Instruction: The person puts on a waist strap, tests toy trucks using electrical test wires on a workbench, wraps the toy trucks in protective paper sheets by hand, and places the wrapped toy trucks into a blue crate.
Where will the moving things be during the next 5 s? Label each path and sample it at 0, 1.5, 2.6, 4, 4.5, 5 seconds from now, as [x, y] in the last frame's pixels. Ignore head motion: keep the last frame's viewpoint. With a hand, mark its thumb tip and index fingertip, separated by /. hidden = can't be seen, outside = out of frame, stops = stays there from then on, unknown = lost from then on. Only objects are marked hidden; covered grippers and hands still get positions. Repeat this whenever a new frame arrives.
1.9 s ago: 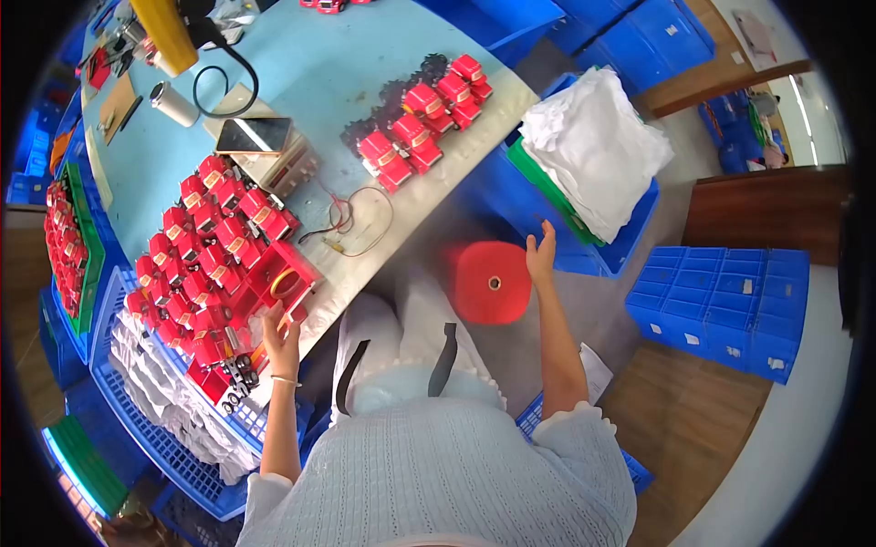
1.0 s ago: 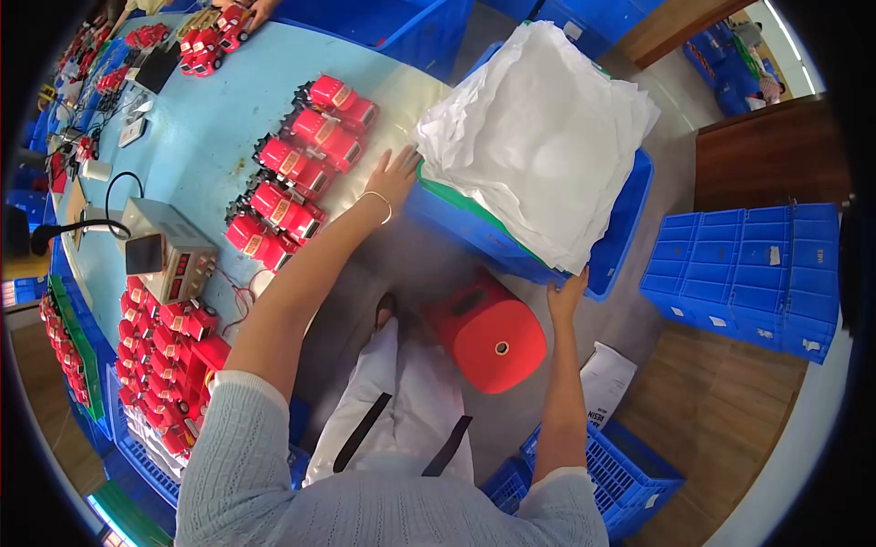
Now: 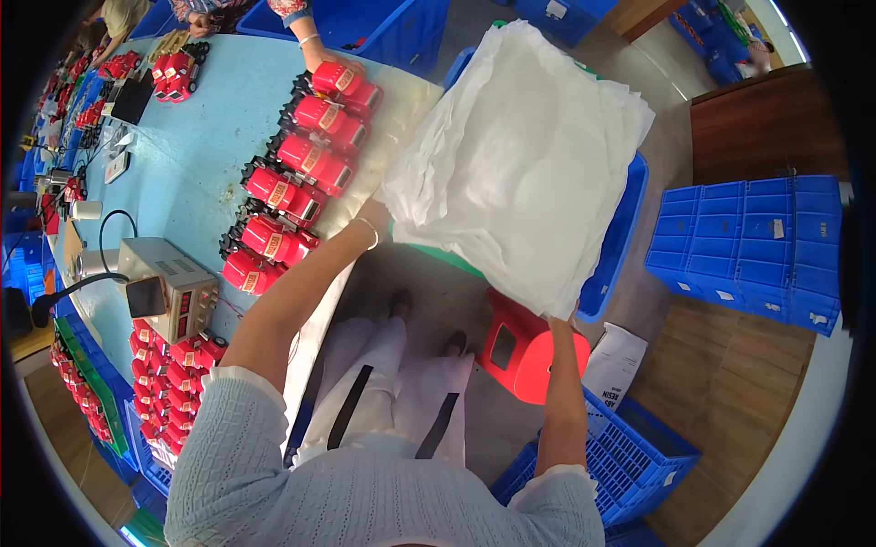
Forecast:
green tray stacked with white paper sheets: [517, 171] [507, 209] stops
blue plastic bin: [595, 260] [585, 313] stops
red toy truck: hidden [194, 479] [167, 524] outside outside [285, 519]
left hand: [411, 197]/[414, 186] [201, 484]/[188, 494] [164, 523]/[131, 504] outside/[143, 532] [165, 539]/[166, 526] [264, 536]/[271, 483]
right hand: [563, 289]/[558, 281] [579, 351]/[585, 326] [161, 528]/[153, 505] outside outside [272, 456]/[255, 429]

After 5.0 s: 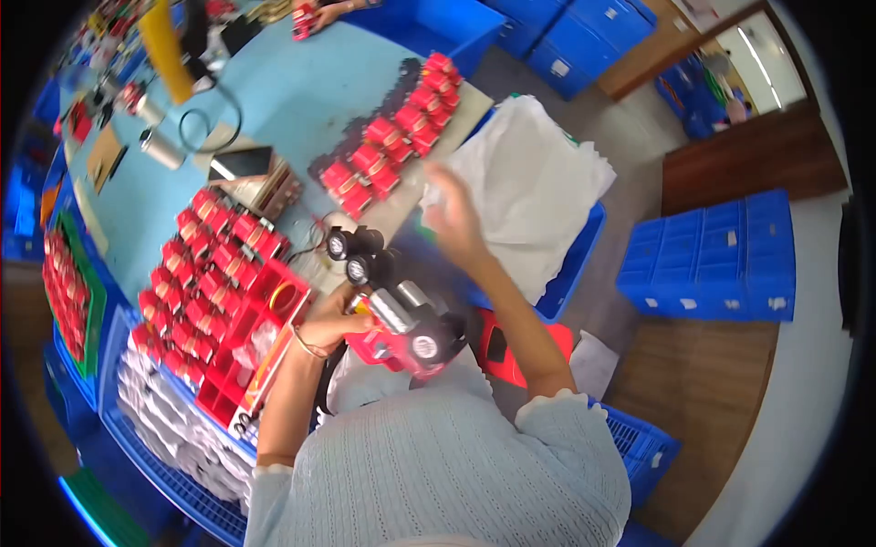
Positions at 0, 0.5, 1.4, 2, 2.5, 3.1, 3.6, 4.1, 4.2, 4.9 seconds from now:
red toy truck: [394, 312] [529, 194] [527, 184] [481, 238] [492, 214] [440, 267] [276, 383] [178, 458] [178, 469] [234, 434]
white paper sheet: [531, 191] [532, 184] [534, 169] [483, 223] [489, 203] [430, 246] [257, 386] [168, 458] [170, 469] [228, 432]
left hand: [370, 327]/[383, 281] [528, 194]/[512, 184] [519, 195]/[518, 177] [478, 224]/[478, 201] [493, 232]/[466, 201] [389, 265]/[379, 244] [249, 412]/[251, 385] [190, 472]/[190, 464] [200, 478]/[206, 474] [259, 455]/[267, 458]
right hand: [436, 209]/[442, 178] [582, 163]/[596, 151] [517, 248]/[508, 237] [499, 223]/[492, 208] [503, 233]/[506, 212] [454, 267]/[432, 243] [304, 380]/[277, 341] [179, 457]/[176, 443] [186, 476]/[182, 463] [227, 434]/[231, 436]

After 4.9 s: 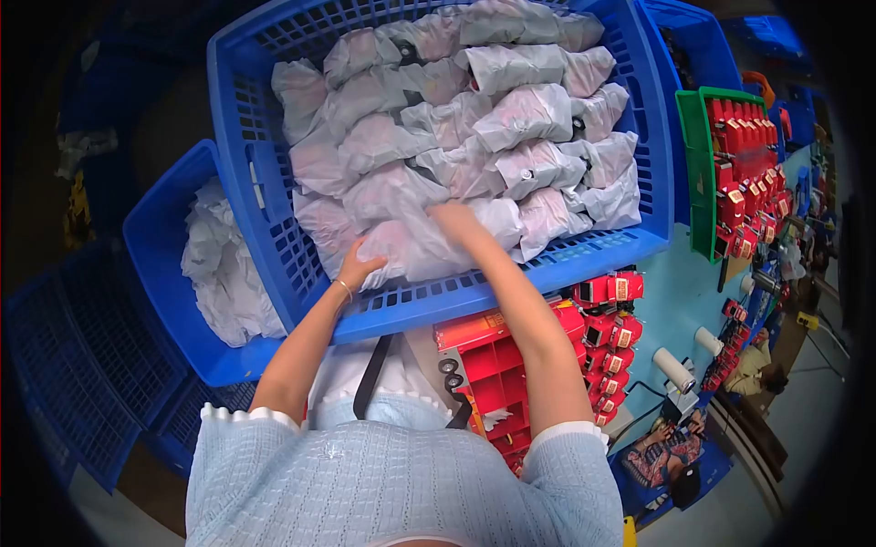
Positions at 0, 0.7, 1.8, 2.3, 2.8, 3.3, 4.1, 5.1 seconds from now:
red toy truck: [609, 289] [614, 289] outside outside outside outside [436, 536] [438, 499]
left hand: [381, 261]/[366, 241] [407, 234]/[390, 201] outside outside outside outside [441, 544]/[448, 535] [441, 499]/[448, 497]
right hand: [438, 225]/[430, 215] [644, 280]/[664, 293] outside outside outside outside [443, 535]/[444, 541] [446, 535]/[447, 535]

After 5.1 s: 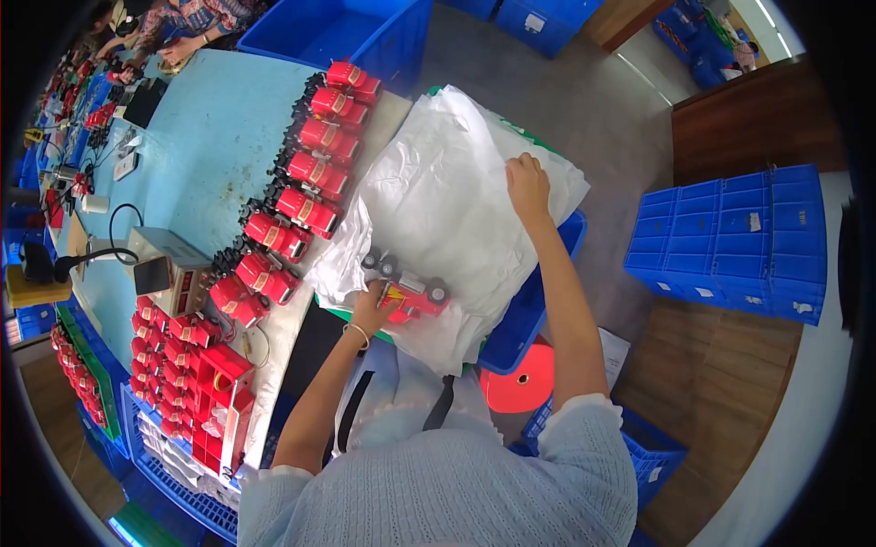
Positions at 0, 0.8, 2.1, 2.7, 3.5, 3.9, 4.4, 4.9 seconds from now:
red toy truck: [407, 291] [383, 322] [225, 504] [206, 493] [211, 498] [211, 498] hidden hidden
red toy truck: [145, 394] [145, 394] [145, 394] [144, 398] [143, 403] [132, 393] [141, 489] [151, 476]
white paper sheet: [449, 230] [380, 311] [223, 490] [207, 489] [205, 495] [205, 495] hidden hidden
left hand: [391, 301]/[384, 288] [370, 318]/[366, 311] [226, 499]/[229, 491] [255, 481]/[270, 482] [255, 499]/[263, 504] [176, 491]/[168, 493] [147, 509]/[121, 493] [150, 501]/[117, 487]
right hand: [509, 172]/[511, 168] [403, 293]/[412, 260] [230, 500]/[230, 480] [207, 480]/[207, 479] [143, 430]/[129, 424] [120, 411]/[108, 400] [140, 509]/[121, 498] [146, 493]/[136, 476]

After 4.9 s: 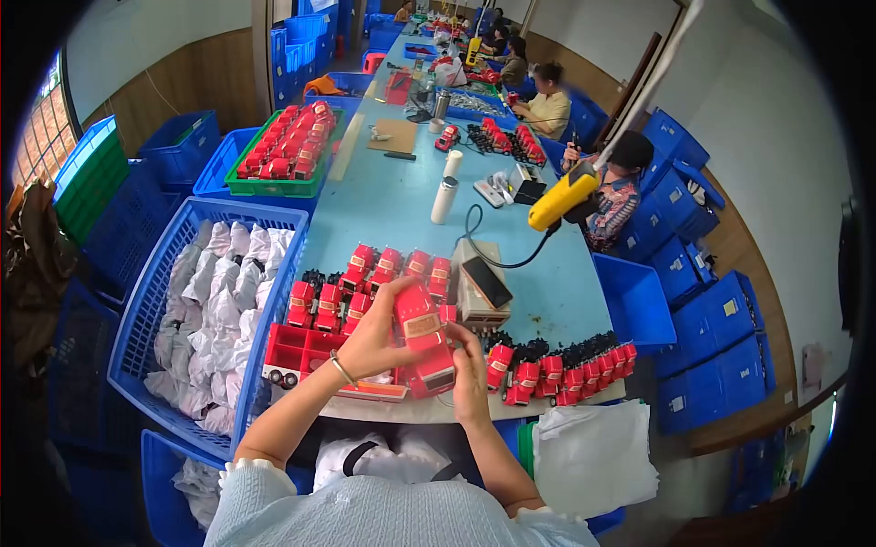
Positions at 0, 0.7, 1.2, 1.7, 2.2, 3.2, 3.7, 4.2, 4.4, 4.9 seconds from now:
red toy truck: [423, 338] [500, 392] [499, 361] [445, 363] [449, 410] [576, 471] [589, 459] [555, 469] [546, 466] [586, 457]
white paper sheet: [591, 457] [591, 457] [591, 457] [591, 457] [591, 457] [570, 466] [578, 450] [528, 465] [522, 465] [567, 450]
left hand: [425, 346]/[410, 278] [494, 401]/[502, 319] [522, 411]/[474, 360] [429, 352]/[420, 300] [446, 358]/[464, 367] [572, 467]/[567, 455] [581, 443]/[582, 433] [538, 470]/[542, 459] [534, 462]/[540, 450] [569, 444]/[568, 438]
right hand: [457, 348]/[447, 326] [533, 403]/[522, 376] [535, 384]/[510, 355] [454, 413]/[488, 383] [506, 399]/[523, 390] [632, 478]/[636, 482] [590, 470]/[591, 461] [576, 476]/[574, 467] [563, 467]/[563, 457] [594, 461]/[592, 447]

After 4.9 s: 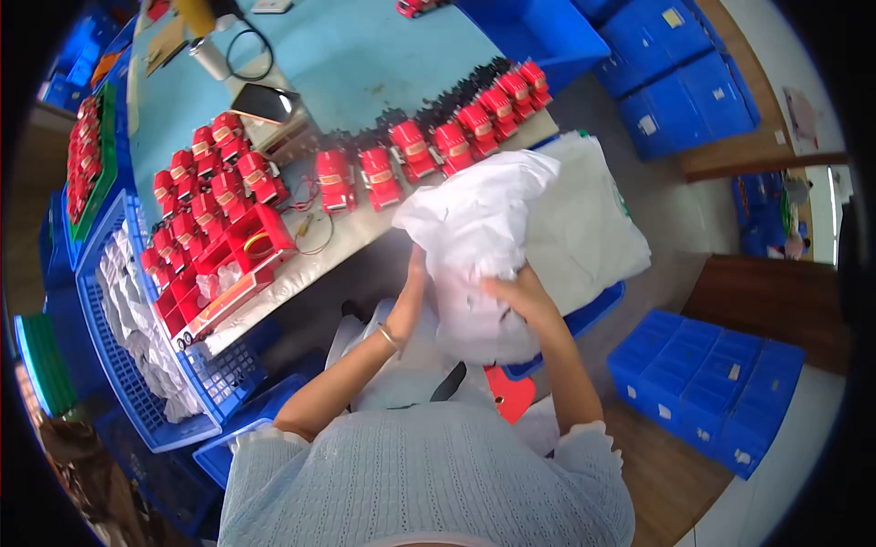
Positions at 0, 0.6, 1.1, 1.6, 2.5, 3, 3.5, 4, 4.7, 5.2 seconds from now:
red toy truck: [476, 273] [233, 358] [163, 383] [126, 379] [171, 362] [172, 359] [172, 358] [167, 355] [168, 345] [168, 345]
red toy truck: [167, 194] [167, 194] [167, 194] [167, 194] [167, 194] [167, 194] [167, 194] [167, 194] [167, 194] [126, 202]
white paper sheet: [476, 246] [224, 329] [167, 379] [126, 381] [173, 354] [174, 350] [173, 347] [169, 345] [164, 338] [164, 338]
left hand: [429, 268]/[438, 248] [181, 346]/[183, 308] [145, 390]/[139, 376] [159, 385]/[169, 386] [183, 386]/[190, 393] [179, 375]/[185, 381] [178, 374]/[184, 382] [180, 372]/[187, 381] [196, 381]/[199, 389] [115, 327]/[99, 322]
right hand: [482, 285]/[489, 248] [265, 390]/[237, 314] [163, 379]/[167, 366] [125, 371]/[125, 366] [160, 353]/[161, 356] [161, 354]/[160, 358] [193, 366]/[193, 366] [151, 347]/[147, 349] [117, 273]/[104, 263] [120, 196]/[125, 177]

